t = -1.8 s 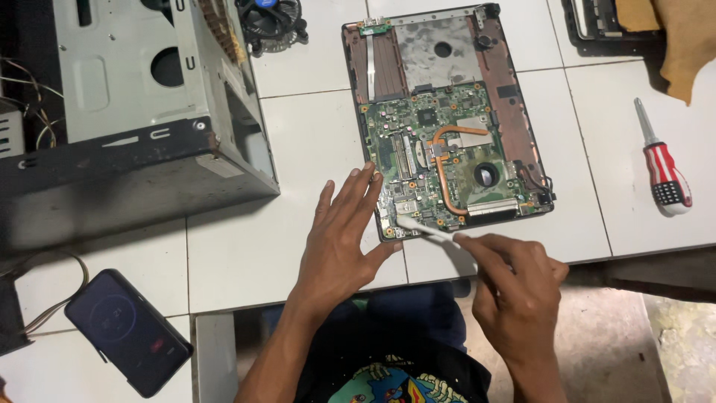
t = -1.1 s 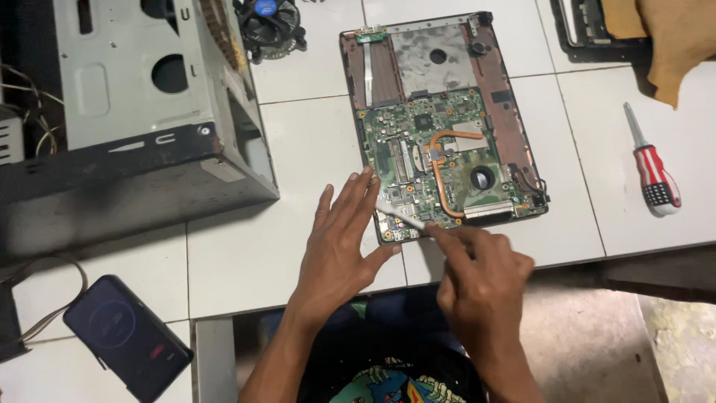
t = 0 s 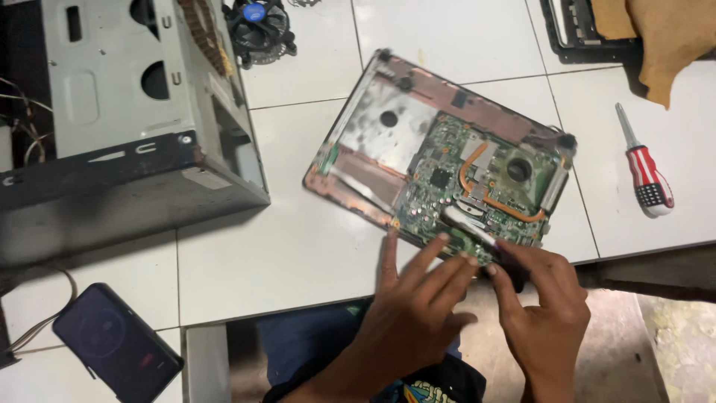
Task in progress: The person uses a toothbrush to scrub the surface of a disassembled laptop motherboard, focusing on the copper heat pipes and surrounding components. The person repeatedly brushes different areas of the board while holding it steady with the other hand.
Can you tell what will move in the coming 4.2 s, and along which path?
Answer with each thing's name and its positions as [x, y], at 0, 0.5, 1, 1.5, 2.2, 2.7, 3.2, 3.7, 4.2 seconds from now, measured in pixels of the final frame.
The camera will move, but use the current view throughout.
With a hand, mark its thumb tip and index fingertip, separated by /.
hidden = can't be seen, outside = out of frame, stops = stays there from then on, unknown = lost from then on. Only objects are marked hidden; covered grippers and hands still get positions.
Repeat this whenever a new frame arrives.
white and purple toothbrush: [488, 240] [527, 203] [463, 290] [459, 272] [478, 310] [546, 285] [478, 300] [483, 273] [478, 255]
left hand: [480, 313]/[475, 262] [443, 276]/[443, 225] [437, 253]/[438, 225] [438, 256]/[433, 209] [428, 258]/[432, 223] [422, 257]/[434, 220] [427, 259]/[432, 216] stops
right hand: [495, 263]/[502, 243] [541, 228]/[539, 199] [472, 334]/[469, 302] [468, 300]/[461, 272] [486, 347]/[482, 320] [546, 311]/[550, 290] [490, 329]/[484, 308] [494, 304]/[487, 279] [488, 286]/[482, 260]

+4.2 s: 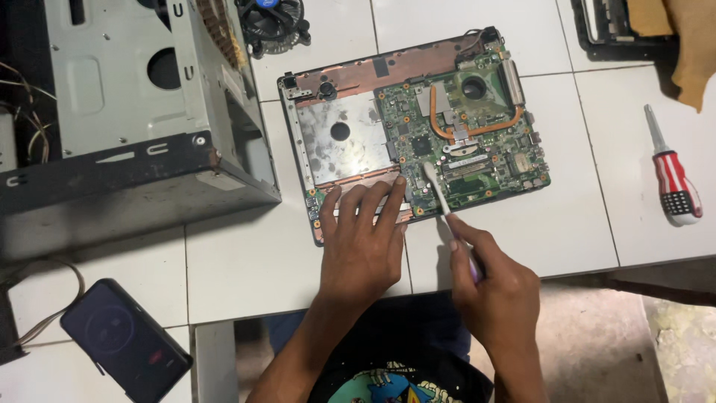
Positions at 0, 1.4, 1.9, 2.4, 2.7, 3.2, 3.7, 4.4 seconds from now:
white and purple toothbrush: [449, 217] [436, 230] [431, 216] [417, 183] [438, 233] [428, 218] [431, 223] [425, 216]
right hand: [461, 246]/[453, 221] [450, 259]/[439, 235] [442, 245]/[435, 218] [422, 212]/[419, 184] [454, 270]/[445, 238] [444, 253]/[431, 227] [446, 256]/[434, 229] [436, 245]/[426, 218]

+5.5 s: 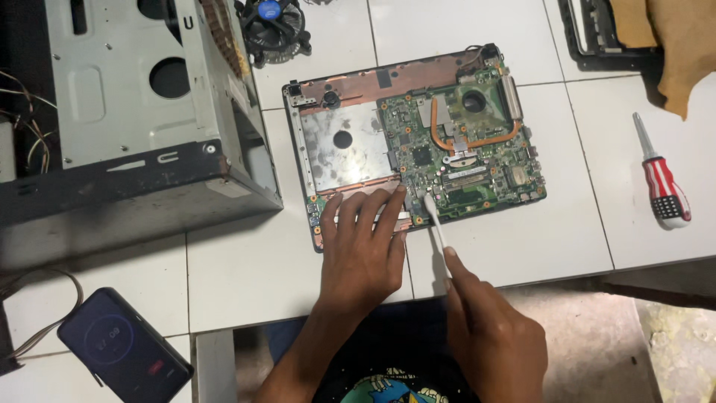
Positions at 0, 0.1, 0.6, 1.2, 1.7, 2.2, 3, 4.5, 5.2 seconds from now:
white and purple toothbrush: [445, 246] [440, 228] [443, 216] [457, 230] [509, 227] [484, 225] [500, 202] [506, 170] [544, 190]
right hand: [453, 284]/[451, 254] [451, 264]/[442, 232] [454, 256]/[446, 217] [461, 269]/[459, 234] [520, 263]/[521, 235] [496, 259]/[496, 235] [512, 234]/[509, 205] [521, 174]/[508, 170] [567, 194]/[554, 184]

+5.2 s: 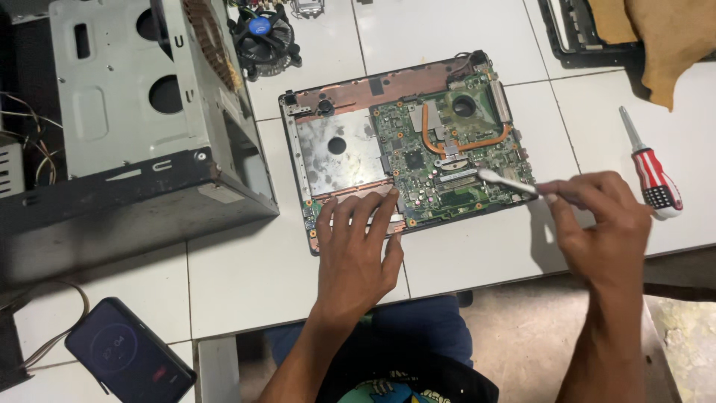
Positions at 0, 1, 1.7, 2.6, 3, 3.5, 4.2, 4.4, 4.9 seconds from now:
white and purple toothbrush: [535, 190] [551, 209] [550, 214] [545, 197] [566, 211] [477, 244] [480, 173] [484, 195] [428, 252]
open laptop base with green motherboard: [405, 150] [405, 150] [405, 150] [405, 150] [405, 150] [405, 150] [399, 143] [406, 146] [450, 151]
left hand: [395, 235]/[395, 194] [393, 236]/[394, 194] [393, 236]/[393, 196] [394, 234]/[394, 194] [394, 235]/[394, 195] [394, 235]/[394, 194] [376, 234]/[375, 185] [403, 228]/[376, 180] [392, 229]/[372, 172]
right hand: [558, 194]/[544, 185] [568, 217]/[563, 204] [571, 231]/[565, 211] [572, 220]/[555, 198] [591, 223]/[582, 207] [482, 270]/[483, 249] [489, 198]/[488, 174] [494, 224]/[493, 201] [440, 279]/[439, 254]

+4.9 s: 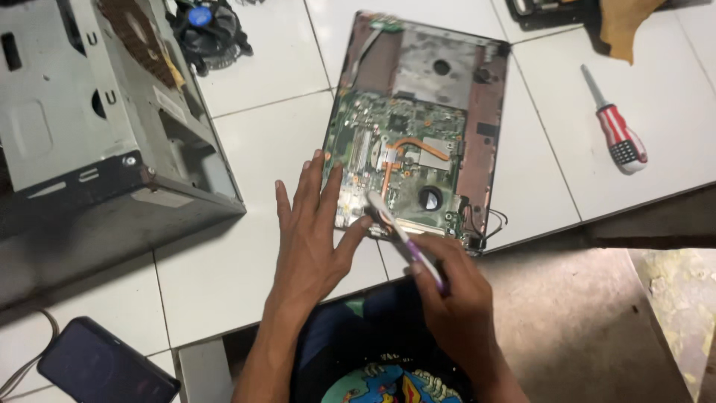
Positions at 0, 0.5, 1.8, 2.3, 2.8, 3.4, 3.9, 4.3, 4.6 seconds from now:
white and purple toothbrush: [404, 238] [387, 195] [450, 207] [458, 206] [429, 224] [442, 213] [417, 237] [406, 240] [363, 220]
open laptop base with green motherboard: [416, 134] [370, 94] [375, 99] [360, 97] [360, 102] [365, 100] [359, 100] stops
left hand: [366, 220]/[340, 164] [372, 202]/[323, 167] [365, 206]/[335, 167] [346, 207]/[367, 170] [380, 203]/[381, 179] [390, 210]/[387, 181] [381, 204]/[376, 181] [375, 208]/[376, 173] [338, 215]/[309, 171]
right hand: [418, 264]/[415, 240] [409, 215]/[401, 194] [492, 226]/[460, 207] [479, 212]/[476, 199] [443, 247]/[437, 227] [465, 236]/[448, 215] [437, 256]/[431, 236] [421, 265]/[415, 240] [377, 251]/[369, 217]

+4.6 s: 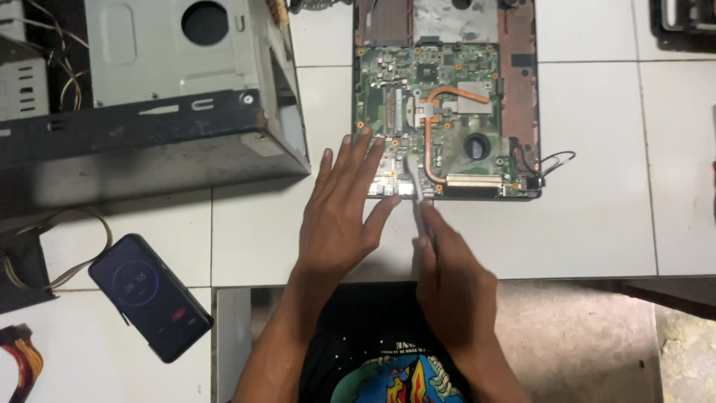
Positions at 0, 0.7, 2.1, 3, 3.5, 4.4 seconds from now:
white and purple toothbrush: [421, 206] [379, 198] [427, 194] [444, 180] [444, 152] [460, 176]
left hand: [397, 195]/[380, 143] [395, 193]/[352, 133] [396, 195]/[384, 144] [417, 194]/[429, 127] [414, 185]/[431, 104] [419, 180]/[429, 103]
right hand: [428, 242]/[426, 205] [386, 246]/[383, 200] [433, 243]/[429, 195] [435, 235]/[441, 178] [437, 206]/[447, 152] [451, 226]/[457, 175]

